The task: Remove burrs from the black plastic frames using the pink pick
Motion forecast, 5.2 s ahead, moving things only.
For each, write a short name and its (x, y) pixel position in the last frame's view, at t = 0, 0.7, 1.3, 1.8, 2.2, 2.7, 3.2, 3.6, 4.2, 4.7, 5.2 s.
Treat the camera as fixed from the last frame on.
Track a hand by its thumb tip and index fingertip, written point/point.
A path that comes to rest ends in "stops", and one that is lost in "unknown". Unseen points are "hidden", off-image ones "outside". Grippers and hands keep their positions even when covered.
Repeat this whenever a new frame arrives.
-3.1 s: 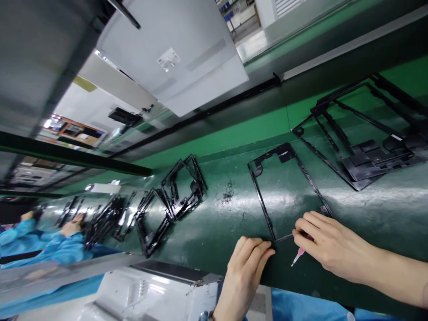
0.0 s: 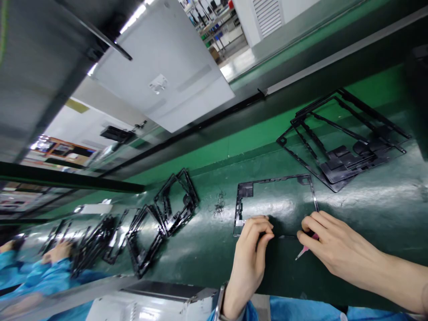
black rectangular plastic frame: (277, 208) (273, 214) (273, 215) (274, 215) (275, 213) (287, 207) (289, 209) stops
pink pick: (305, 249) (307, 254) (307, 254) (307, 256) (308, 251) (304, 262) (295, 262) stops
left hand: (268, 232)/(274, 239) (267, 251)/(271, 250) (260, 248)/(265, 255) (247, 257)/(254, 255) (226, 254)/(234, 257) (257, 246)/(260, 253) (262, 266)/(265, 263) (251, 263)/(253, 268) (255, 267)/(262, 264) (231, 266)/(238, 270) (262, 262)/(263, 264)
right hand: (314, 236)/(302, 241) (319, 243)/(307, 248) (316, 242)/(308, 250) (315, 243)/(308, 251) (321, 240)/(307, 243) (311, 242)/(292, 240) (302, 246)/(295, 251) stops

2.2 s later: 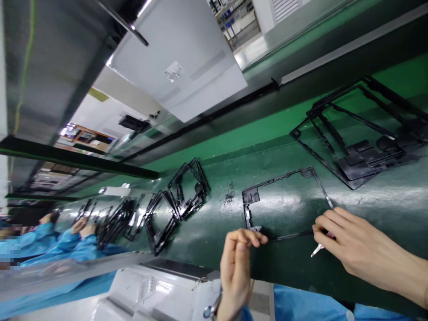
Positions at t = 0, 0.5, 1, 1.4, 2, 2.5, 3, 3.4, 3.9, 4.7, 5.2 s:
black rectangular plastic frame: (287, 207) (299, 202) (301, 203) (302, 203) (302, 203) (302, 202) (302, 203) (302, 203) (304, 204) (305, 206) (308, 205)
pink pick: (320, 247) (315, 257) (306, 256) (306, 256) (307, 256) (307, 254) (307, 254) (305, 256) (305, 256) (306, 260) (306, 261)
left hand: (238, 241)/(245, 245) (267, 237)/(270, 244) (271, 256)/(274, 254) (262, 252)/(263, 257) (264, 257)/(271, 254) (242, 253)/(248, 258) (271, 252)/(272, 255) (260, 247)/(268, 254) (270, 254)/(273, 255) (257, 248)/(260, 257) (269, 253)/(271, 258)
right hand: (334, 237)/(318, 239) (324, 239)/(304, 234) (314, 241)/(306, 245) (316, 239)/(305, 243) (313, 240)/(307, 245) (314, 241)/(307, 246) (313, 241)/(307, 246) (313, 241)/(307, 248) (313, 241)/(307, 249) (314, 243)/(308, 252) (315, 243)/(308, 253)

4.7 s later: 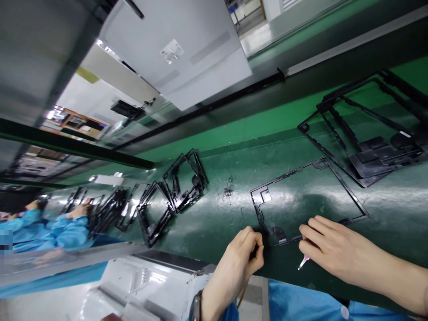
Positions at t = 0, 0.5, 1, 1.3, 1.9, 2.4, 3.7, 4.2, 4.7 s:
black rectangular plastic frame: (307, 203) (310, 203) (309, 204) (309, 203) (312, 188) (308, 190) hidden hidden (280, 191)
pink pick: (306, 258) (306, 259) (306, 259) (306, 258) (312, 262) (312, 260) hidden hidden (314, 249)
left hand: (256, 244)/(259, 253) (268, 249)/(270, 254) (258, 247)/(266, 254) (256, 245)/(259, 253) (289, 246)/(291, 254) (288, 252)/(295, 246) unknown
right hand: (315, 241)/(309, 250) (316, 241)/(309, 250) (314, 242)/(311, 253) (316, 242)/(311, 253) (330, 247)/(298, 233) (328, 242)/(309, 251) unknown

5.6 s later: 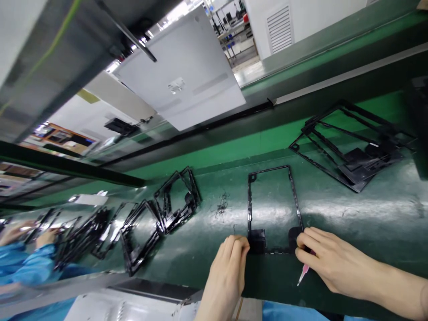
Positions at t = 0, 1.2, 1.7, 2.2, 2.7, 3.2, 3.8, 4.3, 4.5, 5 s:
pink pick: (305, 269) (306, 272) (308, 283) (308, 283) (308, 279) (308, 280) (308, 283) stops
left hand: (247, 250)/(253, 254) (247, 260)/(255, 265) (276, 250)/(283, 263) (265, 258)/(270, 262) (265, 268)/(268, 271) (285, 264)/(286, 262) (282, 265)/(288, 270) (283, 267)/(289, 267) (283, 268)/(290, 266) (279, 265)/(284, 266)
right hand: (318, 258)/(305, 263) (319, 261)/(301, 262) (316, 263)/(295, 264) (312, 261)/(294, 261) (315, 264)/(294, 259) (314, 262)/(294, 258) (309, 258)/(295, 261) (309, 258)/(295, 260) (308, 259)/(294, 261) (306, 261)/(294, 263)

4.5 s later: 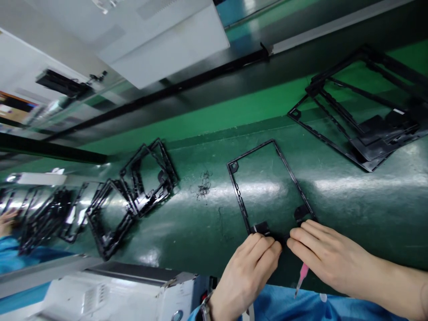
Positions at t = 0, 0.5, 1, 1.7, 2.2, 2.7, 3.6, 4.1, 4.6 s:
pink pick: (303, 273) (302, 274) (301, 273) (302, 272) (302, 268) (302, 264) (302, 275) stops
left hand: (276, 254)/(283, 251) (272, 250)/(277, 252) (270, 244)/(274, 257) (271, 246)/(275, 257) (272, 249)/(274, 251) (276, 247)/(277, 253) (280, 254)/(281, 256) (275, 256)/(279, 256) (275, 254)/(278, 256)

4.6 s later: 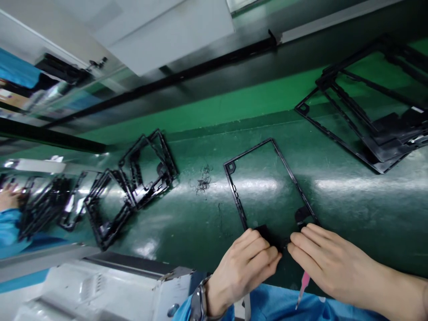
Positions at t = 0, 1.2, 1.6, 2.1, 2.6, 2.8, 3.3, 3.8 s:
left hand: (276, 254)/(278, 257) (269, 245)/(275, 256) (268, 250)/(272, 257) (276, 251)/(280, 257) (269, 247)/(274, 254) stops

